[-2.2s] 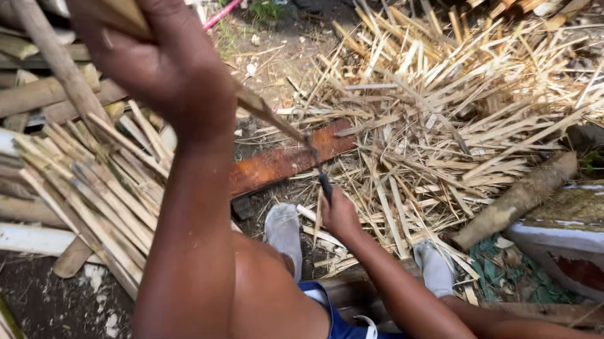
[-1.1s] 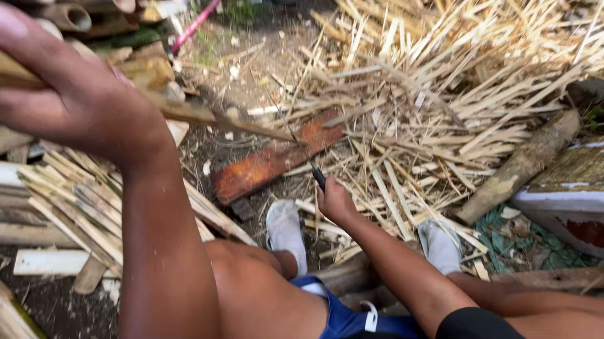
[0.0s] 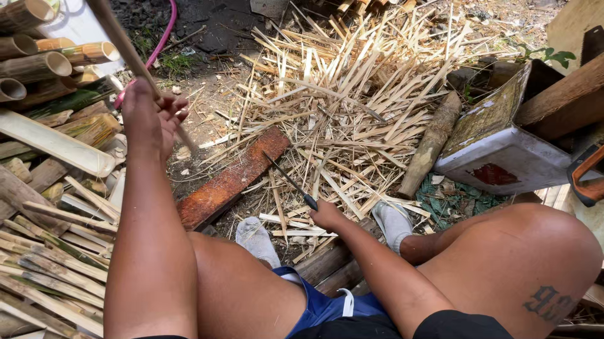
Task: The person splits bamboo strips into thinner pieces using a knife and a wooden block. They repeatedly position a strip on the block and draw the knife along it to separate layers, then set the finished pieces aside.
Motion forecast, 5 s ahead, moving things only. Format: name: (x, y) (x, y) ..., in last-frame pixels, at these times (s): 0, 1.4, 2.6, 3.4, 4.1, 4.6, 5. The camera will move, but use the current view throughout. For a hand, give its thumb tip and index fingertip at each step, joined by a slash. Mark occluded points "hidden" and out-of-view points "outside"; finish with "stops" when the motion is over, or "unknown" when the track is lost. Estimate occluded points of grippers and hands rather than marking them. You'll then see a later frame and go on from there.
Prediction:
long knife with dark and teal handle: (291, 181) (229, 162) (181, 167) (224, 160) (235, 167) (202, 153) (242, 170)
narrow bamboo strip with grey end: (142, 73) (103, 136) (114, 139) (104, 137) (112, 133) (137, 145) (121, 139)
left hand: (152, 82)/(153, 83) (13, 110)/(68, 124) (15, 105)/(52, 129) (25, 105)/(56, 122) (31, 95)/(77, 106) (54, 95)/(86, 122) (31, 101)/(60, 117)
right hand: (311, 212)/(317, 211) (258, 208)/(264, 200) (235, 202)/(240, 191) (259, 200)/(264, 194) (262, 201)/(268, 200) (246, 206)/(252, 198) (276, 210)/(282, 200)

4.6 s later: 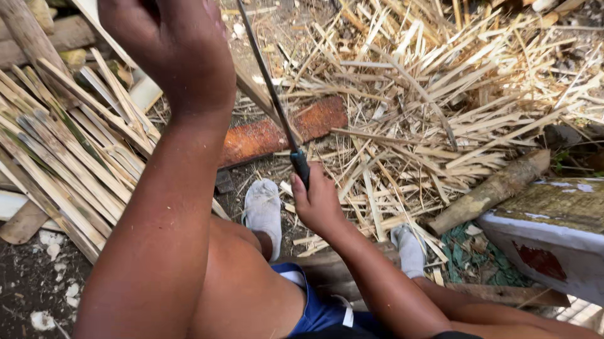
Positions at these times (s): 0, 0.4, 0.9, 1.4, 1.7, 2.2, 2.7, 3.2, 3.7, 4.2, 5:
long knife with dark and teal handle: (275, 99) (297, 129) (290, 99) (261, 90) (269, 109) (263, 113) (306, 137) (294, 86) (278, 80) (328, 162) (326, 157)
narrow bamboo strip with grey end: (238, 77) (225, 64) (230, 53) (245, 65) (219, 76) (216, 48) (191, 28) (231, 30) (229, 35) (185, 72) (176, 59)
left hand: outside/(187, 16) outside outside outside outside outside outside outside outside outside outside
right hand: (297, 179)/(305, 173) (314, 187)/(323, 178) (306, 178)/(312, 172) (299, 174)/(306, 163) (293, 177)/(303, 166) (287, 164)/(292, 156) (314, 172)/(322, 166) (313, 170)/(316, 169) (304, 163)/(309, 160) (330, 183)/(337, 182) (332, 195)/(343, 190)

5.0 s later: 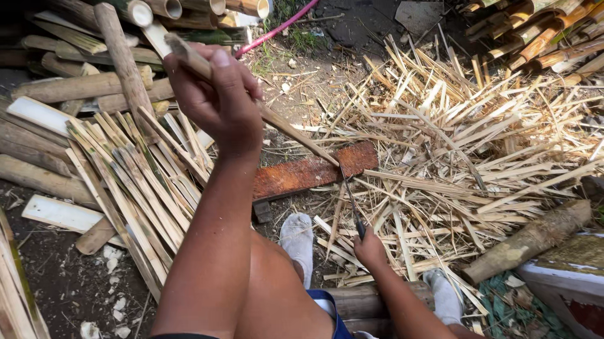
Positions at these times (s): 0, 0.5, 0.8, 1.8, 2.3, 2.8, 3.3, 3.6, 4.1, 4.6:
long knife with dark and teal handle: (351, 198) (319, 149) (309, 144) (342, 173) (324, 142) (308, 134) (315, 158) (293, 142) (341, 186) (345, 185)
narrow bamboo strip with grey end: (264, 115) (284, 112) (280, 114) (273, 117) (293, 121) (301, 124) (285, 120) (277, 122) (269, 101) (284, 101)
left hand: (219, 52)/(222, 58) (254, 50)/(259, 90) (241, 48)/(248, 89) (227, 60)/(240, 89) (274, 53)/(277, 80) (289, 56)/(283, 93) (263, 48)/(261, 89) (248, 51)/(250, 86) (224, 17)/(234, 61) (311, 130)/(308, 133)
right hand: (356, 235)/(366, 231) (327, 195)/(334, 193) (324, 201)/(327, 204) (339, 208)/(346, 211) (327, 207)/(332, 211) (325, 203)/(328, 199) (320, 199)/(326, 198) (319, 206)/(324, 201) (338, 215)/(343, 217) (357, 241)/(363, 242)

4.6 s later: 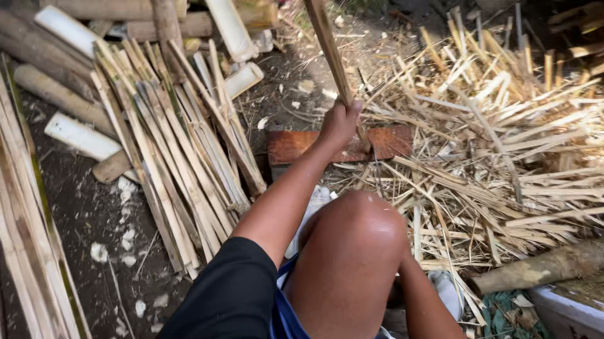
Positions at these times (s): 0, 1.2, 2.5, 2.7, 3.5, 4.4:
long knife with dark and teal handle: (376, 168) (366, 171) (443, 158) (447, 151) (439, 113) (418, 88)
narrow bamboo strip with grey end: (335, 64) (181, 152) stops
thick tan bamboo strip: (219, 115) (228, 128) (560, 68) (568, 85) outside outside
left hand: (358, 100)/(353, 104) (250, 151)/(235, 149) outside outside (486, 46)/(464, 86) (487, 35)/(467, 72)
right hand: (376, 226)/(382, 229) (366, 225)/(369, 227) (431, 205)/(436, 200) (434, 205)/(438, 197) (440, 213)/(449, 204) (424, 211)/(436, 198)

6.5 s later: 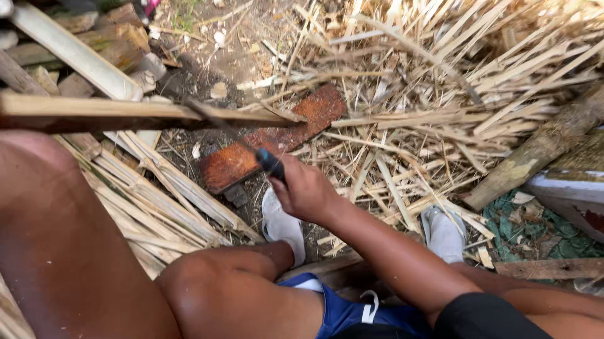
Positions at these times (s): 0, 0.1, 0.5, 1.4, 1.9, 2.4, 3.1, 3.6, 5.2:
long knife with dark and teal handle: (231, 134) (282, 121) (266, 144) (327, 142) (244, 85) (236, 102) (246, 99) (280, 111) (233, 140)
thick tan bamboo strip: hidden hidden hidden (120, 92) (149, 132) (146, 140) (168, 133) (186, 106) (140, 116)
right hand: (284, 176)/(289, 166) (296, 148)/(299, 140) (301, 157)/(305, 156) (338, 181)/(344, 185) (306, 207)/(313, 184) (299, 211)/(307, 187) (304, 194)/(319, 178) (299, 180)/(317, 167) (284, 182)/(288, 161)

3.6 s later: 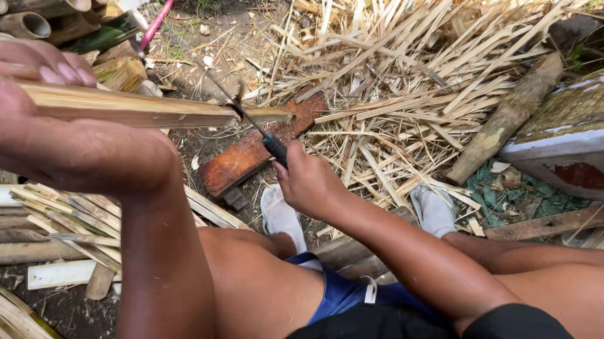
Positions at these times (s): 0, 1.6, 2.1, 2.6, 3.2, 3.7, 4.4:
long knife with dark and teal handle: (245, 115) (208, 146) (259, 138) (295, 135) (227, 61) (204, 89) (196, 115)
thick tan bamboo strip: (156, 111) (122, 132) (117, 130) (112, 128) (111, 121) (119, 150) (97, 159)
left hand: outside/(51, 103) outside unknown
right hand: (270, 174)/(286, 161) (258, 179)/(261, 161) (287, 161)/(285, 151) (314, 160)/(320, 156) (298, 176)/(295, 156) (280, 228)/(282, 213) (269, 182)/(288, 173)

